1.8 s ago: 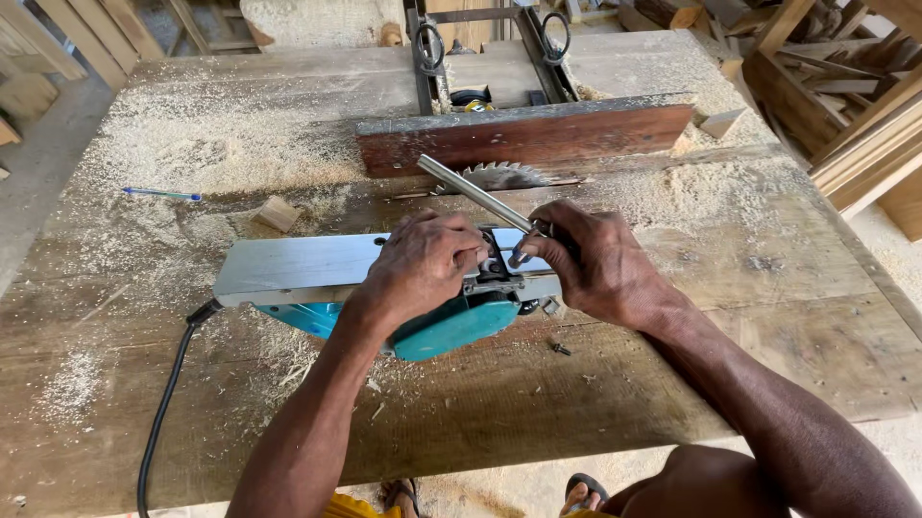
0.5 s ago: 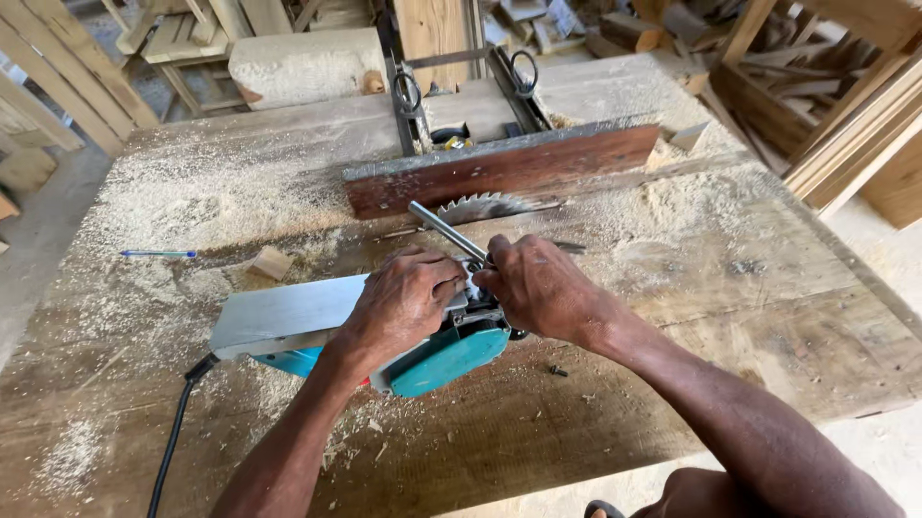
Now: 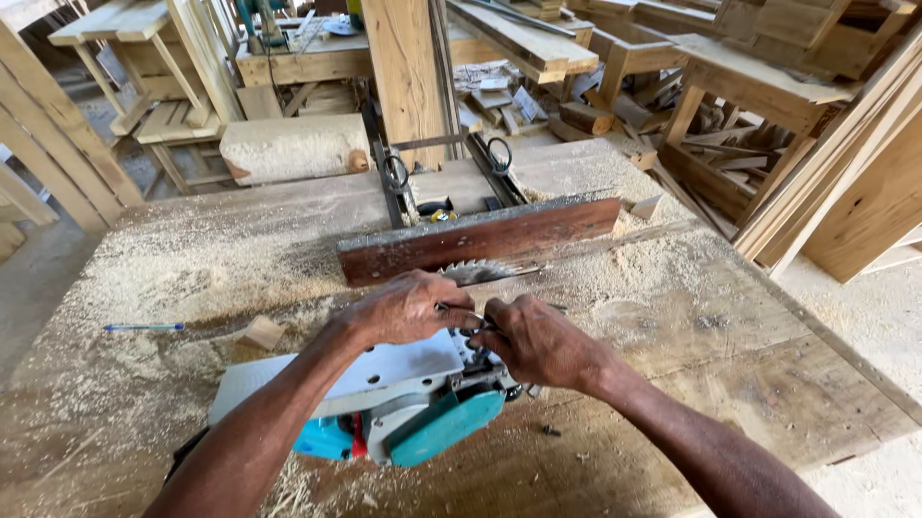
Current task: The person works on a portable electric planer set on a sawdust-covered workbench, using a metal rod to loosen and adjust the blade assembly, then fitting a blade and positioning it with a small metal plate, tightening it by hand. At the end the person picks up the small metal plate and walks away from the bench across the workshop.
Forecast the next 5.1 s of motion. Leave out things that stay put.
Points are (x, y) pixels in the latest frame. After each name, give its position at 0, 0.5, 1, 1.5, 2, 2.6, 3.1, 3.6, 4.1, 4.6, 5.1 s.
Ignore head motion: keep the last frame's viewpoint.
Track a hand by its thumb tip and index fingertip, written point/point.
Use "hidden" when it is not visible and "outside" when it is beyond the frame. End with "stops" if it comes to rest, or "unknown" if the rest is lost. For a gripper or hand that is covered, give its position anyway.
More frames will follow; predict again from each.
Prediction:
metal T-handle socket wrench: (475, 319) (492, 311) (483, 320) (492, 329) (492, 333) (490, 335) (491, 336) (490, 335) (467, 358) (483, 347) (484, 345)
claw hammer with wooden handle: hidden hidden (636, 401) (671, 381) (670, 386) (645, 342) (637, 355) (623, 356) (621, 356) (634, 335) (642, 360)
left hand: (476, 326)/(472, 312) (481, 321)/(472, 313) (478, 337)/(476, 325) (487, 341)/(477, 336) (486, 349)/(478, 341) (487, 346)/(474, 344) (485, 349)/(475, 346) (477, 350)/(482, 350) (455, 363)/(453, 357) (467, 349)/(450, 351) (483, 357)/(451, 346)
right hand: (476, 340)/(495, 329) (475, 330)/(473, 323) (611, 409)/(622, 382) (678, 399)/(661, 409) (667, 418)/(680, 397) (640, 385)/(623, 318) (633, 389)/(619, 331) (630, 382)/(607, 340) (636, 395)/(617, 338) (624, 382)/(607, 335) (640, 395)/(626, 334)

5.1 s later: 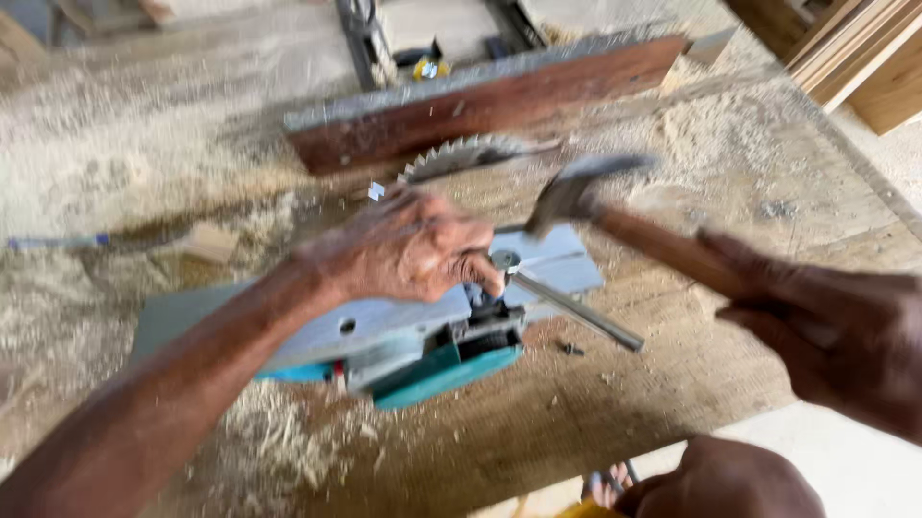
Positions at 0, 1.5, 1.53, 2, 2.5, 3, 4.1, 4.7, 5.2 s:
teal and silver electric planer: (367, 325) (350, 291) (349, 287) (345, 272) (338, 260) (323, 231) (311, 226) (307, 224) (304, 234)
metal T-handle socket wrench: (504, 266) (481, 232) (478, 227) (472, 204) (460, 196) (436, 163) (429, 161) (435, 169) (438, 172)
claw hammer with wooden handle: (720, 273) (661, 262) stops
left hand: (505, 284)/(458, 269) (468, 256)/(429, 232) (466, 250)/(428, 229) (458, 225)/(431, 208) (443, 214)/(420, 195) (424, 182)/(397, 169) (414, 174)/(390, 163) (432, 197)/(384, 176) (437, 192)/(389, 183)
right hand: (715, 322)/(708, 242) (522, 258)/(513, 235) (524, 254)/(514, 232) (523, 229)/(511, 204) (508, 221)/(498, 194) (483, 187)/(473, 167) (479, 186)/(468, 169) (475, 187)/(471, 176) (468, 175)/(445, 144)

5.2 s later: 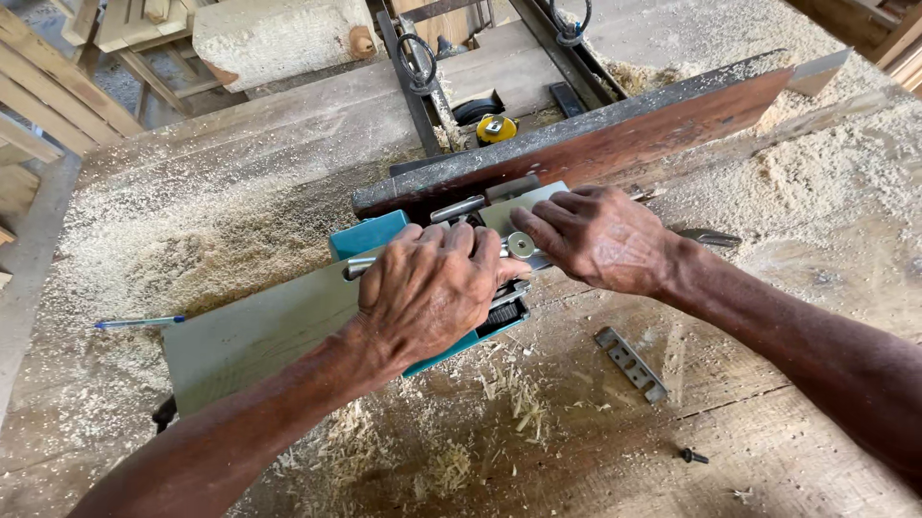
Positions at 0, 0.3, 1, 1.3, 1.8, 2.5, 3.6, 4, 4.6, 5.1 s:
teal and silver electric planer: (372, 305) (374, 311) (404, 315) (398, 307) (400, 308) (379, 324) (416, 361) (443, 506) outside outside
metal T-handle socket wrench: (520, 245) (527, 250) (527, 251) (535, 255) (529, 253) (548, 288) (712, 450) outside (598, 505) (587, 515)
left hand: (524, 271)/(469, 262) (526, 274)/(472, 274) (509, 264)/(469, 281) (501, 260)/(483, 293) (501, 288)/(501, 296) (416, 331)/(415, 287) (377, 444)/(370, 323) outside/(395, 461) outside/(495, 469) outside/(553, 482)
right hand: (550, 243)/(525, 212) (536, 235)/(509, 206) (505, 212)/(481, 205) (543, 200)/(566, 228) (461, 252)/(510, 243) (509, 247)/(503, 263) (667, 427)/(668, 429) (792, 500)/(752, 494) (544, 412)/(557, 389) (541, 418)/(571, 392)

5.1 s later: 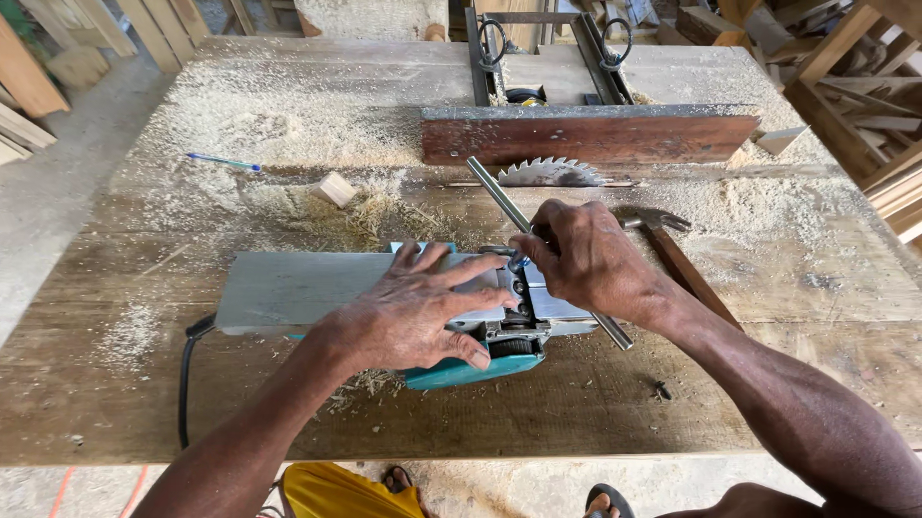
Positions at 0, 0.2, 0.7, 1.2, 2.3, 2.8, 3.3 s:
teal and silver electric planer: (415, 307) (411, 307) (412, 307) (417, 308) (407, 300) (456, 277) (496, 259)
metal T-handle socket wrench: (536, 242) (533, 240) (537, 240) (529, 252) (625, 304) (633, 313) (633, 313)
left hand: (484, 367)/(510, 302) (497, 357)/(507, 303) (498, 352)/(504, 302) (495, 351)/(496, 305) (486, 257)/(487, 253) unknown
right hand: (516, 246)/(539, 243) (519, 246)/(539, 248) (516, 247)/(535, 243) (531, 263)/(514, 252) (622, 302)/(607, 298) unknown

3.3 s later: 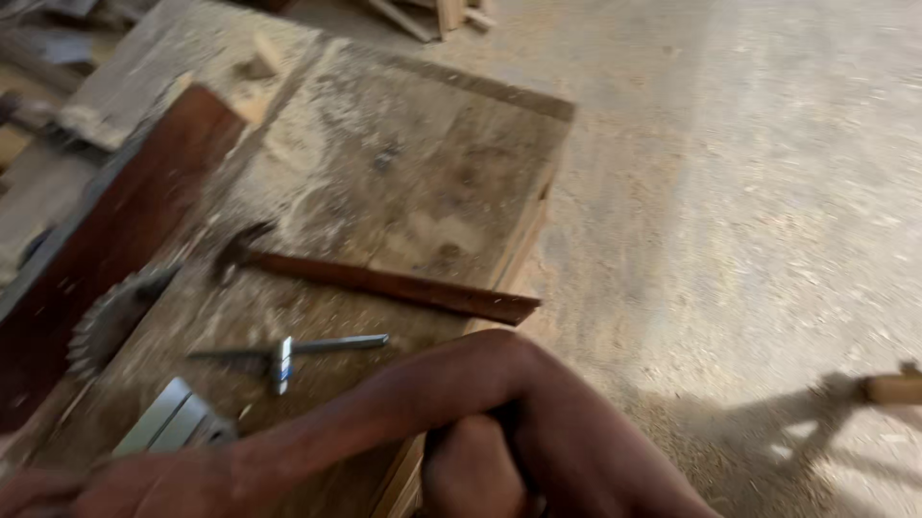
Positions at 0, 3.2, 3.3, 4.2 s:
teal and silver electric planer: (151, 453) hidden (135, 474) outside
right hand: outside (273, 467)/(249, 451) outside outside

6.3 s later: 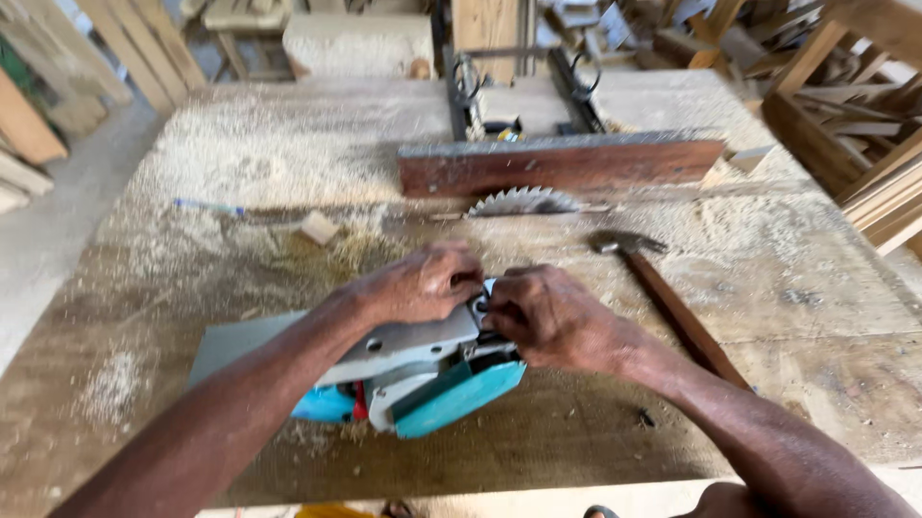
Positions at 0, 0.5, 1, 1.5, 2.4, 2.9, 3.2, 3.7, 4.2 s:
teal and silver electric planer: (377, 360) (378, 362) (378, 359) (374, 360) (369, 364) (392, 351) (399, 349) (398, 349) (388, 353)
metal T-handle socket wrench: (613, 348) (613, 348) (613, 348) (613, 348) (613, 348) (613, 348) (606, 314) (559, 252) (486, 284)
left hand: (477, 290)/(474, 289) (480, 291)/(466, 291) (478, 290)/(469, 293) (469, 284)/(475, 285) (466, 289)/(466, 290) (477, 308)/(479, 305) (466, 326)/(472, 303) (469, 329)/(471, 300) (472, 327)/(469, 310)
right hand: (493, 322)/(500, 327) (490, 323)/(495, 322) (494, 295)/(495, 301) (477, 302)/(483, 299) (484, 307)/(489, 307) (606, 336)/(599, 311) (606, 322)/(595, 313) (558, 261)/(552, 270) (486, 279)/(506, 281)

